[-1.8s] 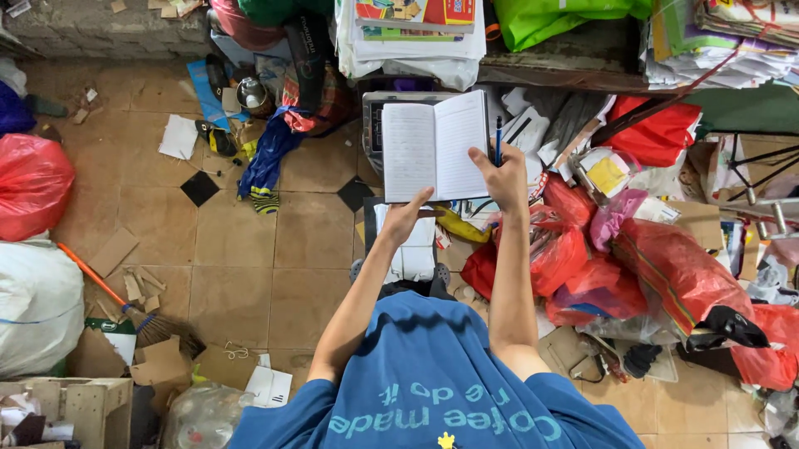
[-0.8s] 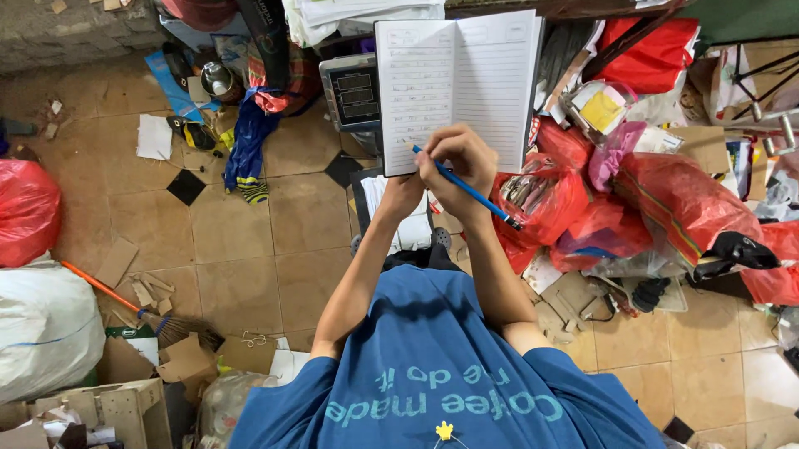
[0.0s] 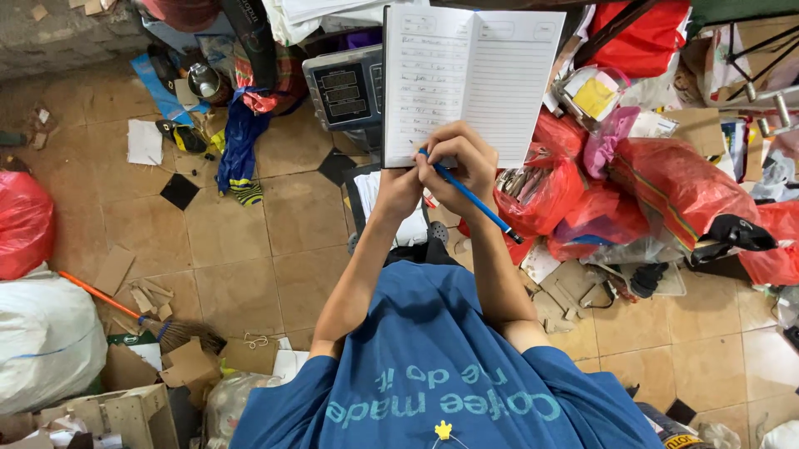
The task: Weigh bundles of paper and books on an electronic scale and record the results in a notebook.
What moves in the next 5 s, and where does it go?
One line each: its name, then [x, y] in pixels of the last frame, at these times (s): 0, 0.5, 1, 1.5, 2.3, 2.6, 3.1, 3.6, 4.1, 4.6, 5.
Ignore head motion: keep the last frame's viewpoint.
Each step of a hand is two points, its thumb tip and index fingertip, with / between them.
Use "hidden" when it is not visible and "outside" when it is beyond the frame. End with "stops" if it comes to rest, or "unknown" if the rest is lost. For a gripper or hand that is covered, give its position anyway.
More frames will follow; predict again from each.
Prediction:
blue pencil: [466, 195] [477, 196] [483, 204] [475, 202] [479, 191] [478, 194] [486, 196] [490, 197] [492, 198] stops
left hand: [426, 158]/[431, 139] [427, 156]/[434, 145] [426, 163]/[431, 146] [408, 168]/[423, 153] [416, 172]/[405, 132] [416, 172]/[409, 134] [421, 177]/[416, 140] stops
right hand: [418, 153]/[434, 157] [433, 151]/[446, 156] [428, 158]/[447, 163] [415, 162]/[436, 170] [412, 160]/[434, 166] [413, 166]/[434, 169] [422, 164]/[446, 171] [428, 165]/[450, 172] [429, 164]/[451, 173] stops

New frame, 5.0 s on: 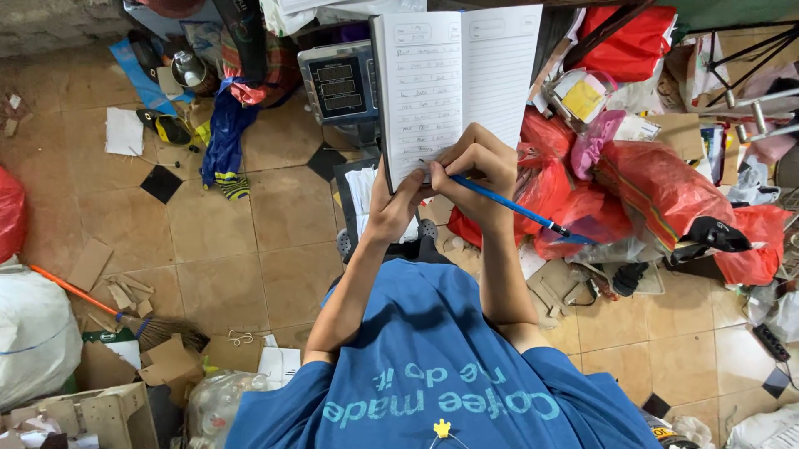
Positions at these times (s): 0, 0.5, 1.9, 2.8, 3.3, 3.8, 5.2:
black-covered lined notebook: [461, 96] [457, 97] [449, 98] [441, 94] [440, 96] [452, 94] [440, 109]
blue pencil: [494, 197] [495, 197] [505, 192] [497, 183] [497, 183] [572, 192] [482, 228]
left hand: [415, 172]/[415, 140] [413, 172]/[415, 140] [411, 174]/[413, 146] [408, 167]/[408, 142] [408, 167]/[407, 140] [409, 171]/[405, 139] [417, 186]/[424, 172]
right hand: [431, 162]/[453, 170] [431, 161]/[455, 172] [438, 159]/[463, 170] [429, 152]/[454, 164] [434, 150]/[458, 163] [555, 131]/[519, 136] [425, 176]/[444, 181]

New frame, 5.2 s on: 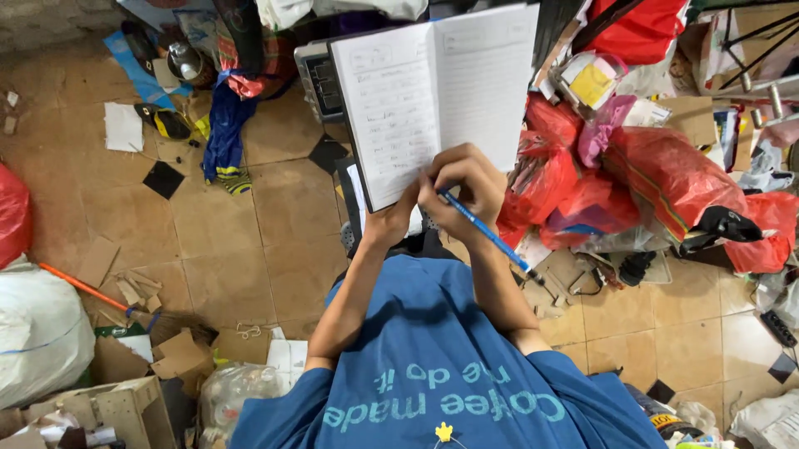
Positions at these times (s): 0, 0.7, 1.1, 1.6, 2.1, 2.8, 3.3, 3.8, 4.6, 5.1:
blue pencil: [482, 227] [484, 227] [484, 225] [486, 223] [497, 222] [494, 211] [488, 206] [488, 204] stops

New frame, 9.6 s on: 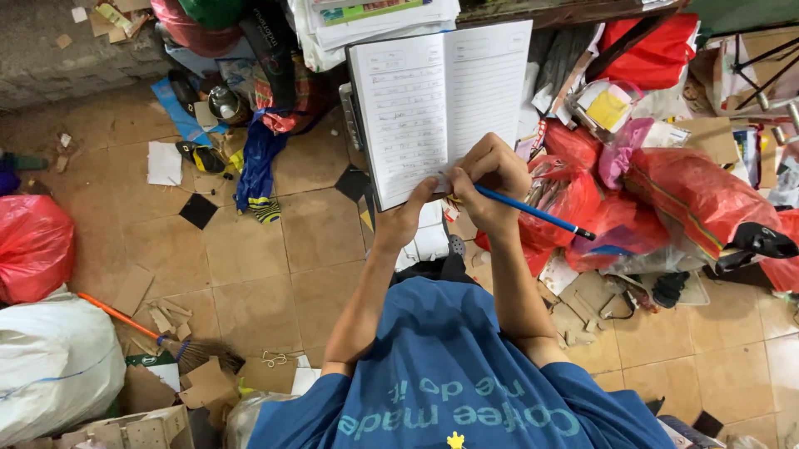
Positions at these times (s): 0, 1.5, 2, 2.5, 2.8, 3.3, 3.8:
black-covered lined notebook: [444, 112] [469, 106] [465, 102] [454, 102] [453, 100] [449, 104] [445, 113]
blue pencil: [518, 206] [572, 196] [561, 192] [539, 201] [532, 200] [544, 200] [530, 205]
left hand: [430, 182]/[433, 166] [464, 181]/[464, 164] [456, 179]/[458, 163] [443, 180]/[444, 160] [442, 177]/[446, 159] [441, 182]/[441, 164] [437, 187]/[439, 171]
right hand: [454, 166]/[474, 180] [492, 167]/[517, 173] [486, 159]/[513, 169] [465, 164]/[492, 175] [463, 160]/[486, 170] [470, 162]/[494, 177] [461, 167]/[485, 181]

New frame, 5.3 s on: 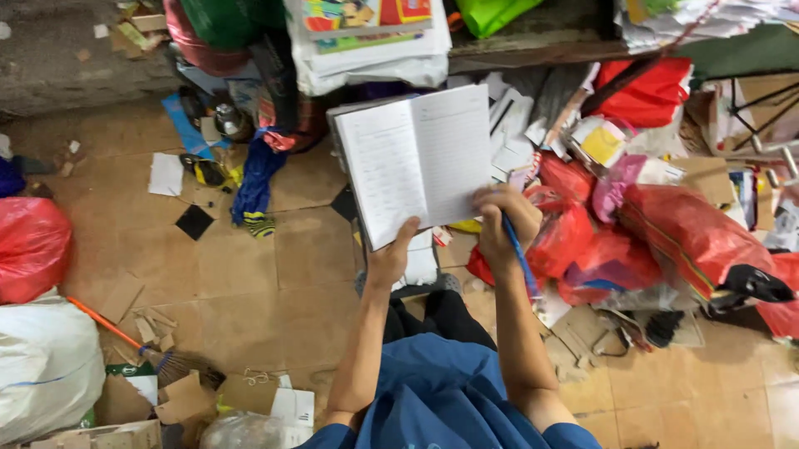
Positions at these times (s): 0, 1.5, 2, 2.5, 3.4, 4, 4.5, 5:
black-covered lined notebook: [418, 162] [483, 213] [499, 212] [521, 242] [602, 52] [619, 23] [588, 31] hidden
blue pencil: [516, 247] [488, 209] [497, 214] hidden hidden hidden hidden hidden
left hand: [414, 221]/[411, 206] [468, 258]/[465, 237] [472, 258]/[471, 235] [485, 260]/[486, 223] [453, 233]/[444, 225] [457, 270]/[452, 265] [431, 287]/[427, 280] [370, 333]/[369, 329]
right hand: [487, 197]/[484, 203] [504, 198]/[503, 166] [521, 202]/[537, 170] [570, 198]/[557, 191] [594, 76]/[602, 67] [600, 46]/[609, 43] [469, 259]/[461, 262] [434, 298]/[432, 287]

